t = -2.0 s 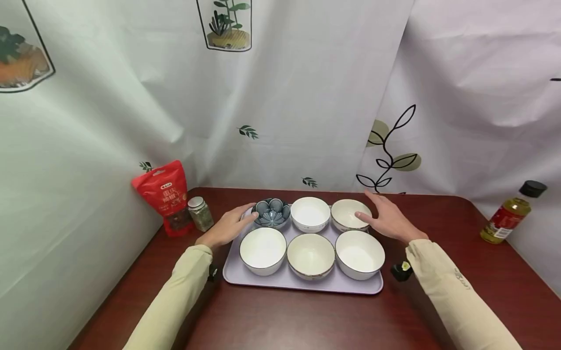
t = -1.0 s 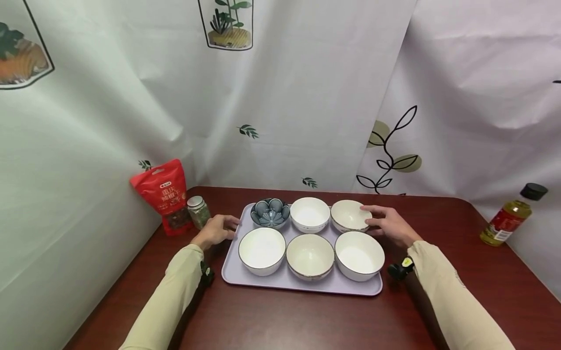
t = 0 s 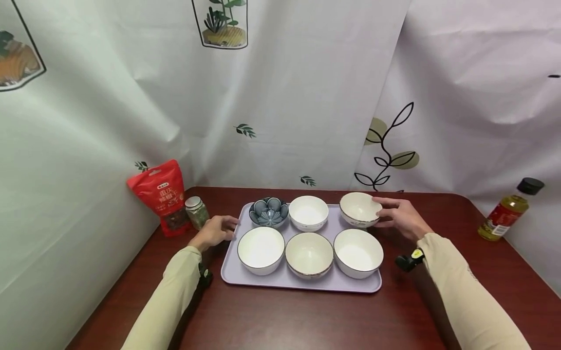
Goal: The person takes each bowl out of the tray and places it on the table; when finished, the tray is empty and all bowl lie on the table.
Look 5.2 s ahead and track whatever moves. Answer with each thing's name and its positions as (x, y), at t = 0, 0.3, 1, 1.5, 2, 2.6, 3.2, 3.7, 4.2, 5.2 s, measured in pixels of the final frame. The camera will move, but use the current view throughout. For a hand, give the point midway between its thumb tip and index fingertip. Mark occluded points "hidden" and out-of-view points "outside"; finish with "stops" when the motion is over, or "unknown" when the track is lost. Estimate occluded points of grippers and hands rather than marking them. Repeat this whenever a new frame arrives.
cream patterned bowl: (360, 209) (368, 207) (382, 202) stops
white dark-rimmed bowl: (358, 254) (358, 254) (358, 254) (358, 254) (358, 254) (358, 254) (357, 252) (360, 250) (389, 241) (428, 214)
right hand: (373, 207) (382, 205) (396, 206) (396, 201) (389, 222) (374, 241) (370, 248) (375, 246) (405, 237) (445, 215)

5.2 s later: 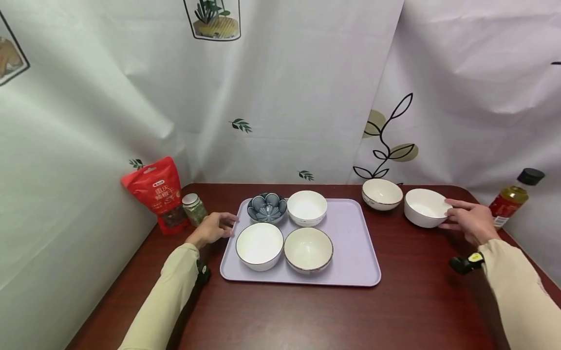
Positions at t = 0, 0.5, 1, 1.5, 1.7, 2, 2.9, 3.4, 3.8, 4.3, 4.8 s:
white dark-rimmed bowl: (427, 208) (425, 201) (423, 197) stops
cream patterned bowl: (309, 250) (309, 250) (309, 250) (309, 250) (309, 250) (309, 250) (308, 250) (310, 252) (334, 253) (373, 239) (390, 229)
right hand: (445, 208) (442, 202) (440, 199) (426, 206) (406, 213) (365, 230) (316, 248) (320, 250) (344, 251) (385, 241) (399, 231)

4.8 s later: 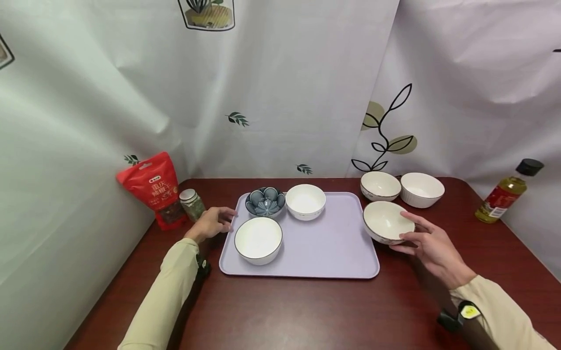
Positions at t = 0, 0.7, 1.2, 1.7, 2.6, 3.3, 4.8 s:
white patterned bowl: (305, 201) (305, 201) (305, 201) (305, 201) (305, 201) (310, 192) (417, 195)
right hand: (398, 225) (398, 218) (402, 219) (349, 223) (311, 198) (318, 190) (429, 193)

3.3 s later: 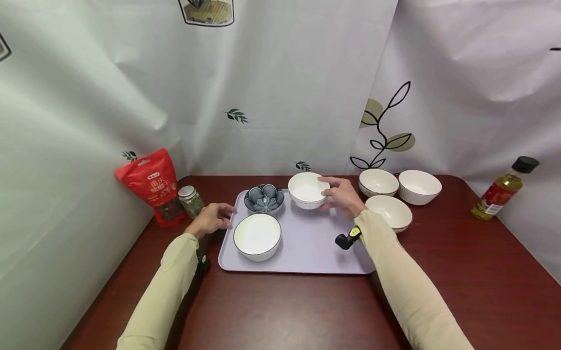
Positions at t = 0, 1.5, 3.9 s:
white patterned bowl: (309, 190) (415, 192) (436, 216)
right hand: (317, 187) (427, 190) (450, 189)

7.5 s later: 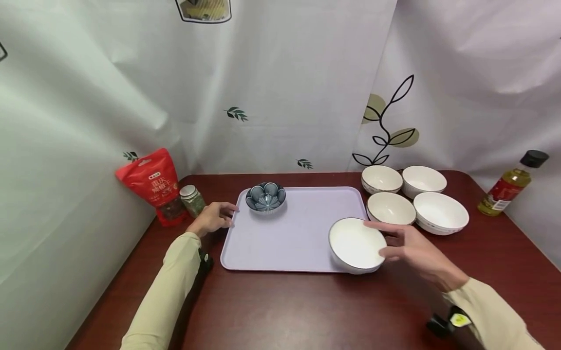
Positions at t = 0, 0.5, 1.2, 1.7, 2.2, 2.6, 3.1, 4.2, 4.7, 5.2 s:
white dark-rimmed bowl: (358, 246) (407, 256) stops
blue flower-patterned bowl: (266, 197) (266, 197) (266, 197) (266, 197) (266, 197) (266, 197) (266, 197) (265, 199) (267, 200) (282, 187)
right hand: (370, 242) (422, 253) (428, 255) (427, 253) (430, 239) (403, 210) (330, 183) (268, 196) (269, 198) (288, 185)

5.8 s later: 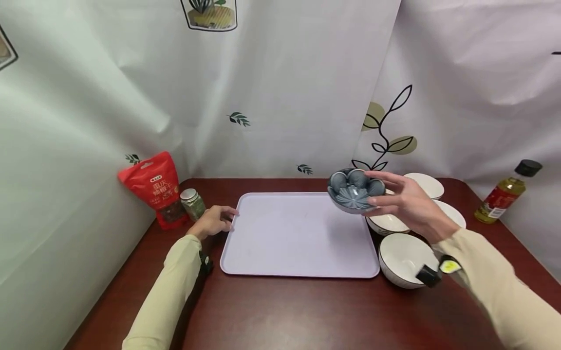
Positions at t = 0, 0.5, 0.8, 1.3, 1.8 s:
blue flower-patterned bowl: (355, 192) (439, 239) (462, 249) (471, 262) hidden
right hand: (365, 189) (460, 241) (485, 251) (495, 266) unknown

